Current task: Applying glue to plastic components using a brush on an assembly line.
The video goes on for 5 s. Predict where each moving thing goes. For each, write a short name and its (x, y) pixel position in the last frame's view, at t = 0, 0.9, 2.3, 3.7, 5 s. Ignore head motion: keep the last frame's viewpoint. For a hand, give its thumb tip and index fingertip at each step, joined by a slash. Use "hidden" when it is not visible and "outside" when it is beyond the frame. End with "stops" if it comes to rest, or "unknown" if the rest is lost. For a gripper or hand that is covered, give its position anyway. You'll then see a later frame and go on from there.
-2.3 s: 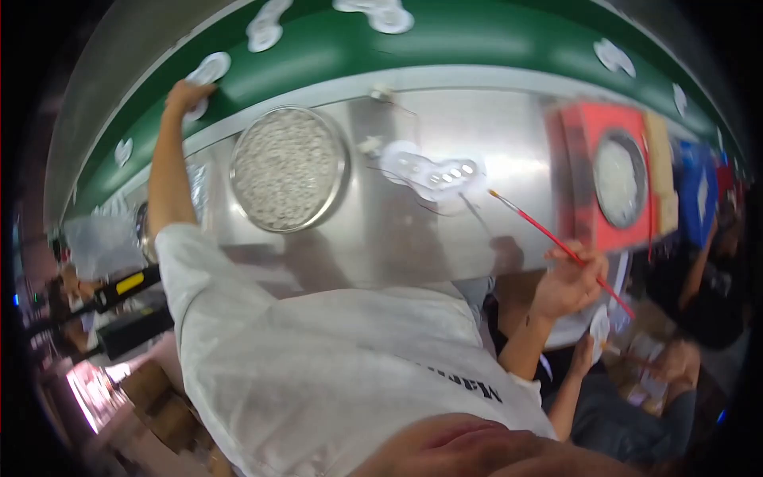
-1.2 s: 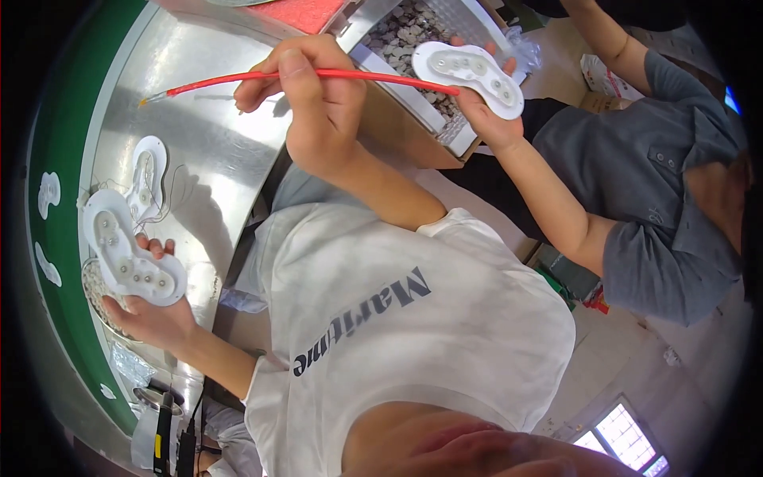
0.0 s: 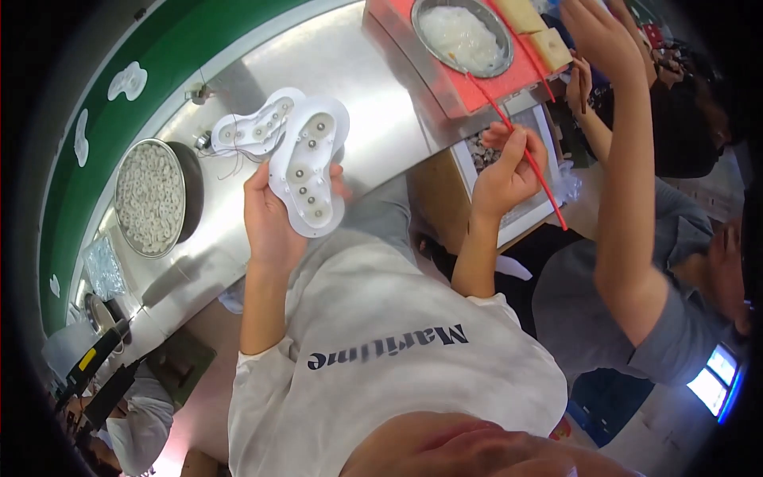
white plastic gear housing: (308, 165) (242, 181) (296, 174) (295, 187) (260, 206)
thin red paintbrush: (522, 145) (424, 120) (408, 54) (401, 62) (401, 62)
wooden-handled brush: (613, 180) (613, 180) (613, 180) (491, 110) hidden
left hand: (265, 164)/(319, 140) (209, 192)/(245, 156) (262, 176)/(301, 151) (259, 177)/(296, 165) (220, 198)/(257, 181)
right hand: (523, 132)/(516, 125) (450, 125)/(438, 111) (408, 63)/(417, 44) (478, 96)/(488, 86) (535, 132)/(530, 126)

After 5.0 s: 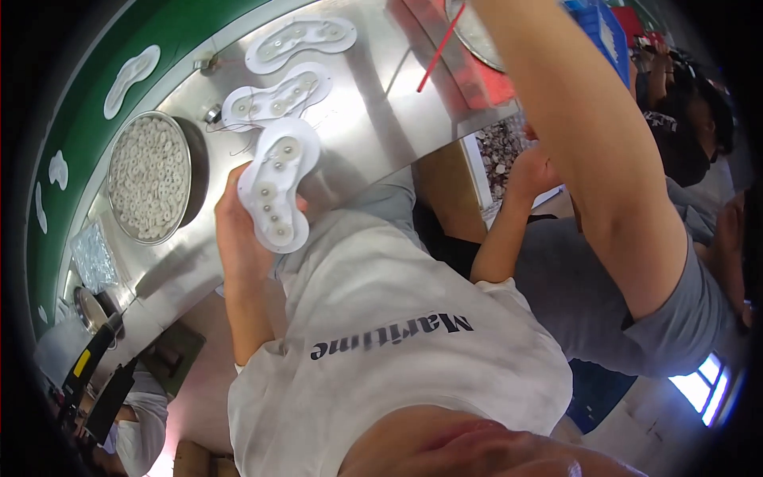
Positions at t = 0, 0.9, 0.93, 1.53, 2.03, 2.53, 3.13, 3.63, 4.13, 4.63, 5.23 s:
white plastic gear housing: (278, 185) (361, 146) (360, 146) (351, 137) (331, 134) (283, 171) (282, 169) (282, 169) (278, 168) (272, 168) (270, 170)
wooden-handled brush: hidden (560, 102) (559, 101) (590, 105) (520, 86) (417, 144) (413, 179) (407, 195) (405, 192) (406, 176) (400, 181)
left hand: (235, 175)/(274, 158) (311, 139)/(365, 117) (311, 139)/(366, 117) (307, 126)/(364, 106) (287, 125)/(340, 102) (237, 163)/(280, 120) (226, 171)/(260, 121) (233, 167)/(254, 129) (232, 162)/(268, 123) (219, 164)/(257, 122) (220, 163)/(263, 122)
right hand: (550, 128)/(545, 121) (567, 97)/(558, 90) (567, 97)/(558, 89) (608, 117)/(586, 101) (582, 135)/(551, 108) (463, 164)/(443, 133) (450, 201)/(435, 165) (446, 212)/(427, 175) (445, 210)/(421, 178) (455, 194)/(429, 166) (444, 195)/(422, 171)

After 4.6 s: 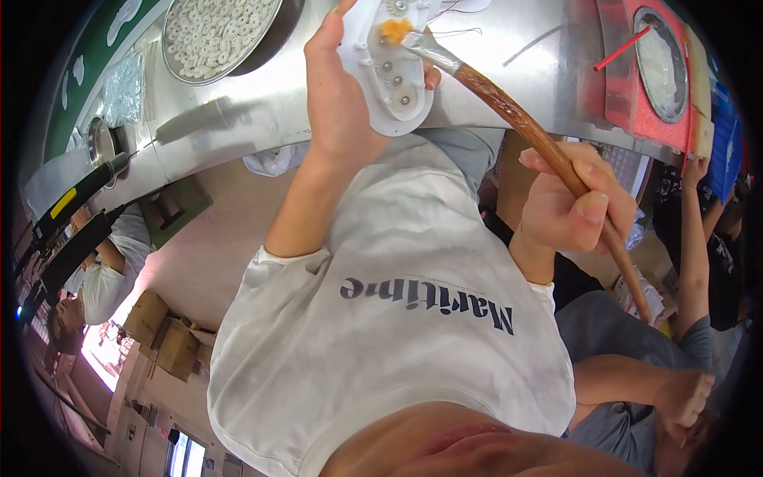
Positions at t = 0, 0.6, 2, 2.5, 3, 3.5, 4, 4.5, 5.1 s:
white plastic gear housing: (387, 48) (385, 48) (359, 42) (345, 37) (342, 39) (339, 39) (343, 41) (351, 52) (346, 51)
wooden-handled brush: (545, 145) (537, 147) (535, 152) (556, 158) (555, 139) (557, 150) (559, 139) (551, 118) (567, 142)
left hand: (324, 12)/outside (326, 10)/outside (304, 5)/outside (293, 0)/outside (281, 12)/outside (271, 17)/outside (281, 11)/outside (294, 7)/outside (289, 1)/outside
right hand: (596, 204)/(584, 155) (587, 198)/(576, 156) (592, 198)/(573, 149) (611, 177)/(591, 149) (610, 158)/(588, 136) (602, 153)/(581, 142) (618, 131)/(583, 131) (615, 131)/(579, 114) (631, 150)/(597, 137)

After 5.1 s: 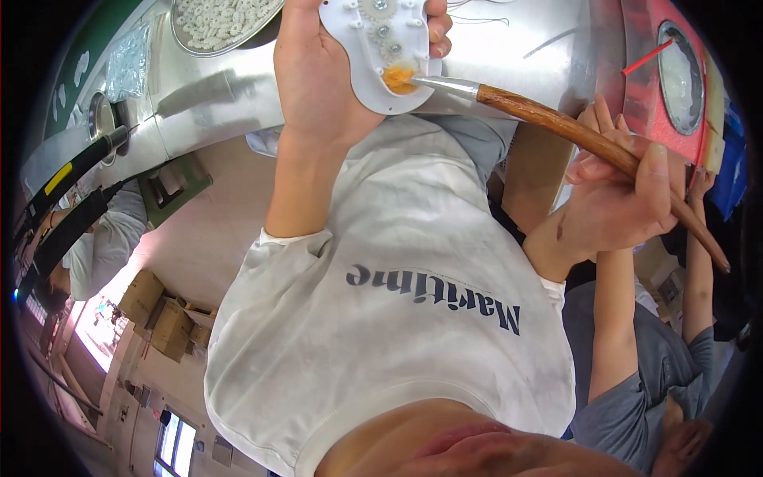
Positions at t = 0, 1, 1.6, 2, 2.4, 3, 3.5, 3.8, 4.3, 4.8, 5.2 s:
white plastic gear housing: (378, 21) (400, 19) (385, 18) (393, 24) (387, 18) (387, 24) (387, 18) (381, 2) hidden hidden hidden
wooden-handled brush: (593, 141) (584, 124) (579, 115) (580, 115) (585, 128) (581, 130) (566, 152) (580, 148) (634, 114) (659, 110) (663, 94)
left hand: outside outside (311, 6)/outside (313, 14)/outside (318, 9)/outside (299, 18)/outside (307, 2)/outside outside outside unknown
right hand: (654, 156)/(622, 139) (607, 152)/(601, 112) (622, 180)/(618, 131) (620, 165)/(613, 110) (625, 168)/(605, 108) (610, 176)/(600, 128) (605, 187)/(586, 139) (638, 195)/(617, 156) (690, 210)/(668, 166) (696, 170)/(674, 136) (707, 163)/(687, 129)

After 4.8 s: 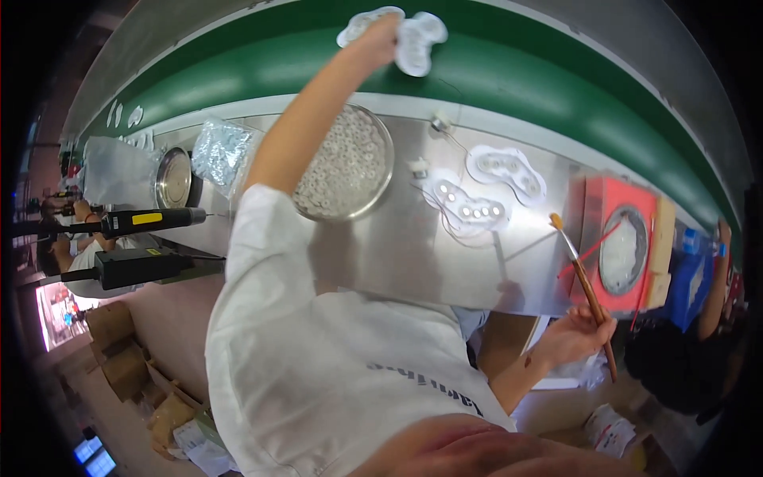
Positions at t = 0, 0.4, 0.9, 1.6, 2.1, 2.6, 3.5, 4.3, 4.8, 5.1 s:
wooden-handled brush: (589, 292) (594, 280) (596, 290) (624, 349) (634, 328) (639, 318) (654, 324) (512, 335) (526, 323) (512, 336)
white plastic gear housing: (365, 24) (360, 28) (354, 26) (521, 283) (499, 270) (492, 274) (501, 271) (446, 262) (447, 267) (441, 259)
left hand: (403, 13)/(417, 20) (368, 35)/(344, 29) (366, 35)/(357, 30) (495, 233)/(537, 256) (470, 239)/(510, 246) (467, 243)/(507, 249) (480, 234)/(521, 244) (424, 215)/(476, 221) (419, 218)/(474, 218) (414, 215)/(471, 218)
right hand: (614, 324)/(598, 307) (623, 317)/(609, 299) (619, 323)/(605, 301) (631, 365)/(627, 354) (644, 326)/(635, 320) (652, 319)/(639, 314) (659, 361)/(653, 348) (538, 365)/(534, 340) (556, 358)/(550, 332) (543, 359)/(536, 338)

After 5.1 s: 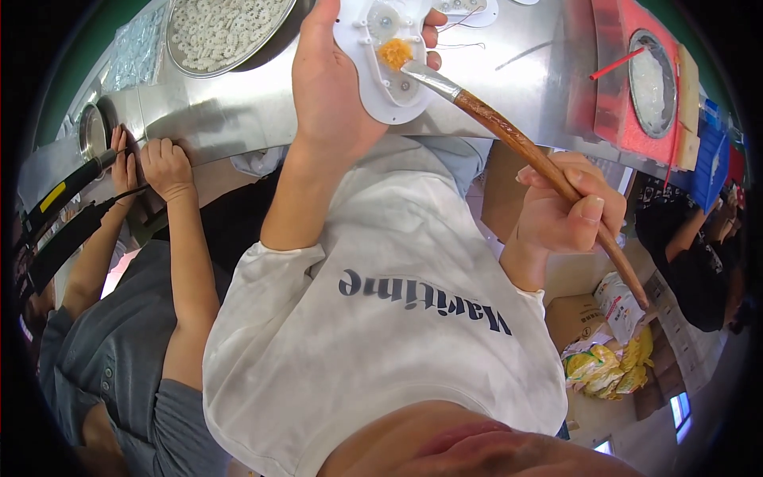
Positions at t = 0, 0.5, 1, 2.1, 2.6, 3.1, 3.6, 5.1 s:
wooden-handled brush: (542, 163) (556, 150) (561, 143) (561, 110) (587, 113) (559, 137) (540, 149) (549, 157)
white plastic gear housing: (385, 30) (386, 32) (390, 31) (403, 48) (409, 62) (400, 56) (404, 57) (394, 62)
left hand: outside outside outside (350, 11)/outside (365, 19)/outside (353, 16)/outside (366, 17)/outside (333, 36)/(422, 16)
right hand: (598, 204)/(581, 167) (617, 164)/(584, 148) (622, 168)/(590, 145) (625, 140)/(586, 117) (634, 156)/(605, 126) (593, 190)/(593, 150) (567, 232)/(574, 176) (593, 212)/(586, 162)

